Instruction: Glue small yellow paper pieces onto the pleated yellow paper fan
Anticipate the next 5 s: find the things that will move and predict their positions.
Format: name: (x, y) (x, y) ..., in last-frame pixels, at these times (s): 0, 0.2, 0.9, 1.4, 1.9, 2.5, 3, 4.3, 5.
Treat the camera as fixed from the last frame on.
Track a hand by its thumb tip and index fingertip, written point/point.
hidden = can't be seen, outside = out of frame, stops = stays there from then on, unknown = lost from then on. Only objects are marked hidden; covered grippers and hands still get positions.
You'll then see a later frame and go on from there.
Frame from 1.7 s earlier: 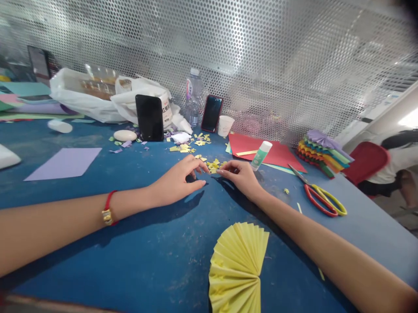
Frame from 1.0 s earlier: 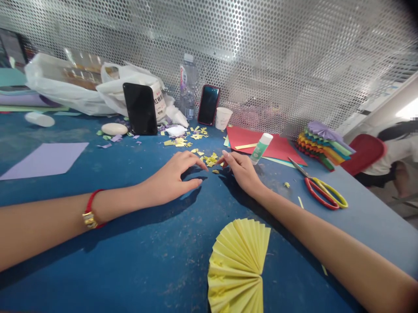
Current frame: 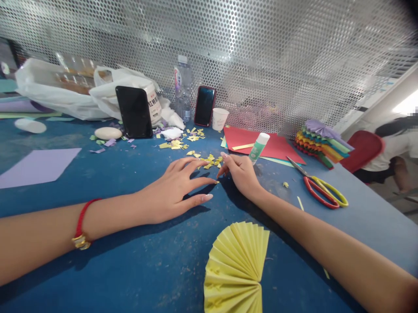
green and white glue stick: (259, 148) (259, 148) (250, 139) (239, 142) (229, 156) (220, 165) stops
left hand: (209, 198)/(217, 185) (210, 201)/(218, 187) (207, 197)/(215, 187) (207, 196)/(214, 189) (205, 197)/(214, 187) (204, 195)/(213, 187) (203, 196)/(214, 186) (205, 188)/(211, 185) (203, 189)/(214, 185)
right hand: (221, 152)/(219, 176) (270, 125)/(250, 141) (247, 147)/(242, 142) (227, 141)/(236, 144) (219, 157)/(225, 155) (209, 171)/(216, 165) (209, 171)/(216, 166) (210, 167)/(212, 160) (210, 167)/(215, 161)

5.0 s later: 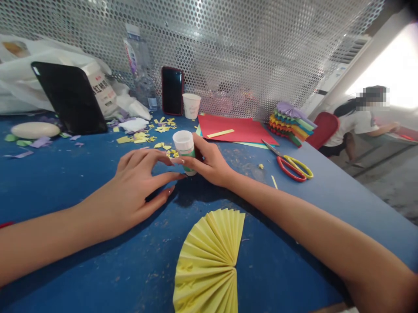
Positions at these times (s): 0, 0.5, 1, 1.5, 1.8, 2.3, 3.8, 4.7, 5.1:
green and white glue stick: (186, 153) (190, 149) (200, 149) (203, 151) (199, 156) (200, 146) (203, 144) (191, 156) (190, 157)
small yellow paper piece: hidden hidden hidden (184, 156) (183, 159) (181, 158) (189, 178) hidden hidden
left hand: (169, 185)/(183, 178) (169, 184)/(185, 179) (175, 173)/(178, 175) (180, 158)/(183, 169) (181, 163)/(184, 173) (182, 166)/(184, 173) (186, 175)/(179, 174) (180, 183)/(179, 182) (181, 184)/(175, 184)
right hand: (173, 158)/(181, 152) (178, 152)/(185, 147) (189, 155)/(195, 150) (190, 161)/(195, 149) (185, 169)/(189, 154) (187, 154)/(200, 152) (190, 144)/(202, 145) (178, 157)/(191, 154) (179, 159)/(189, 155)

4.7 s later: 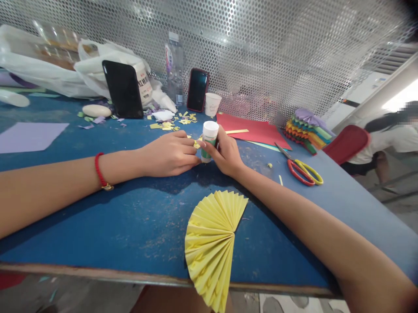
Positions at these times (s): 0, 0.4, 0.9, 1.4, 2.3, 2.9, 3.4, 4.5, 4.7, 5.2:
green and white glue stick: (208, 142) (207, 142) (208, 141) (206, 142) (222, 128) (239, 120) (233, 127) stops
small yellow paper piece: hidden hidden hidden hidden (204, 160) (204, 155) (200, 147) (201, 152) (200, 154) (196, 191)
left hand: (197, 163)/(195, 163) (197, 163)/(192, 165) (197, 163)/(191, 165) (196, 161)/(190, 165) (203, 160)/(191, 162) (201, 153)/(197, 157) (199, 146)/(194, 149) (197, 151)/(194, 152) (197, 151)/(194, 153) (199, 180)/(201, 176)
right hand: (199, 140)/(208, 141) (199, 142)/(206, 141) (199, 141)/(208, 140) (195, 143)/(202, 138) (211, 128)/(216, 120) (232, 128)/(226, 129) (231, 140)/(222, 137) (205, 152)/(205, 153) (207, 151)/(205, 152) (210, 186)/(207, 192)

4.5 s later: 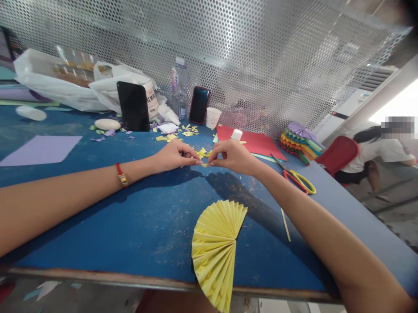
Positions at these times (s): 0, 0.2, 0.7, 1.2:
small yellow paper piece: (204, 164) (204, 166) (204, 202) hidden
left hand: (201, 163)/(198, 164) (201, 163)/(198, 165) (204, 191)/(205, 187) (201, 211)/(206, 209)
right hand: (209, 165)/(208, 165) (210, 163)/(208, 164) (215, 197)/(213, 202) (219, 217)/(213, 233)

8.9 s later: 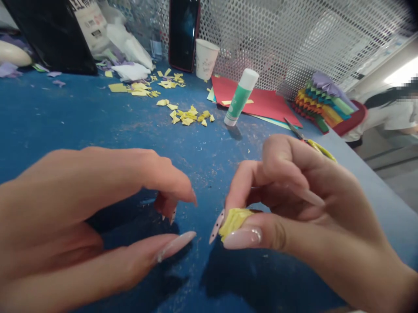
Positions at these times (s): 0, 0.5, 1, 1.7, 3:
pleated yellow paper fan: (234, 223) (211, 221) (171, 233) (175, 235) (192, 244)
right hand: (216, 226)/(291, 201) (195, 256)/(240, 130) (215, 235)/(185, 222) (210, 252)/(207, 262) (244, 243)/(257, 262)

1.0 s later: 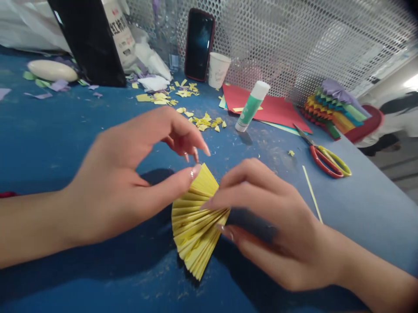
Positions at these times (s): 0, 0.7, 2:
pleated yellow paper fan: (199, 221) (199, 225) (213, 233)
left hand: (194, 164)/(204, 152) (203, 226)/(231, 194) (192, 214)/(228, 197)
right hand: (234, 226)/(211, 213) (229, 241)/(225, 251) (258, 236)/(270, 253)

